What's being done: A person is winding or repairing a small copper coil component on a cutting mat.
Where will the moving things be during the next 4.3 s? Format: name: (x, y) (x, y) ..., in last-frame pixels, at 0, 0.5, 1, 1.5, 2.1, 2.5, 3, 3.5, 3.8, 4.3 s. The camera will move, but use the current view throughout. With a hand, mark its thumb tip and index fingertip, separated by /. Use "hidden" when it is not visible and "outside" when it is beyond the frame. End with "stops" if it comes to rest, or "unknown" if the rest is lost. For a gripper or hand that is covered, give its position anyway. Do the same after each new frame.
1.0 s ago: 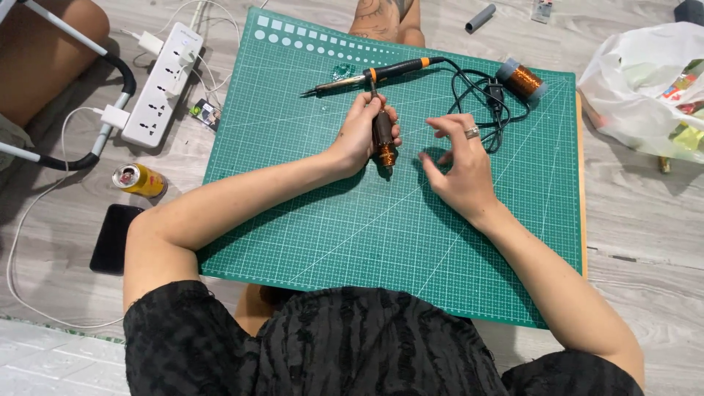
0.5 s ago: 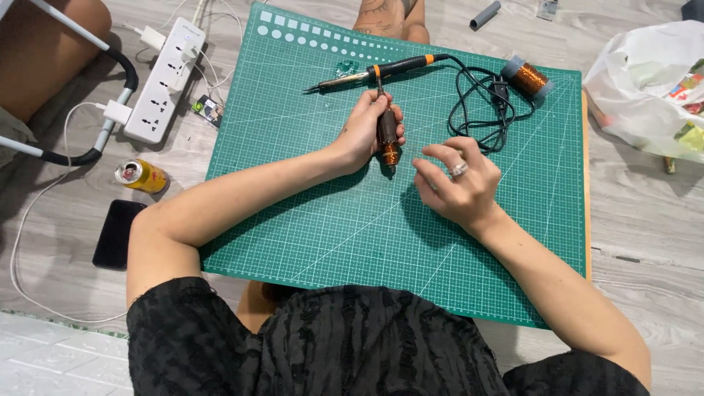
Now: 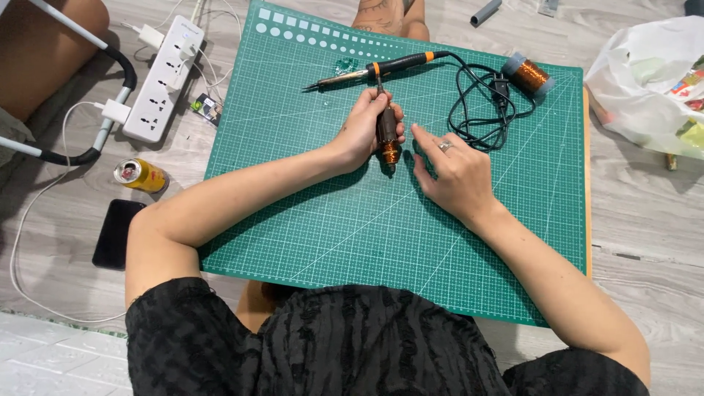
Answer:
right hand: (423, 152)/(414, 127) (421, 146)/(416, 150) (414, 171)/(399, 177) (469, 146)/(461, 160) (415, 158)/(409, 158) (391, 183)/(393, 190) (473, 154)/(467, 154) (423, 159)/(411, 153) (416, 157)/(410, 161) (463, 148)/(452, 148)

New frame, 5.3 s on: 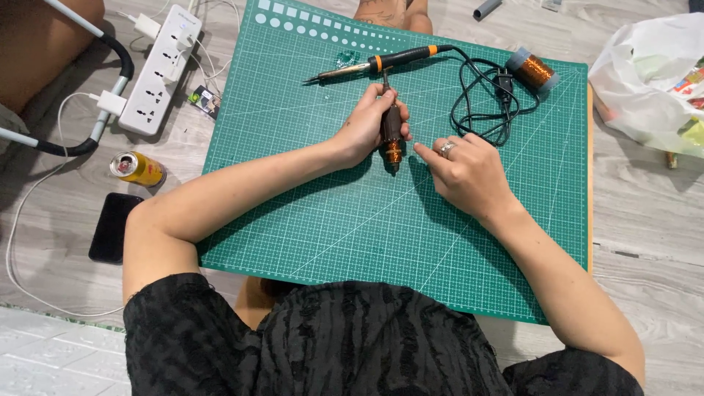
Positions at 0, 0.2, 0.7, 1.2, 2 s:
right hand: (433, 148)/(420, 149) (427, 162)/(410, 166) (480, 141)/(467, 152) (434, 151)/(421, 145) (417, 174)/(402, 182)

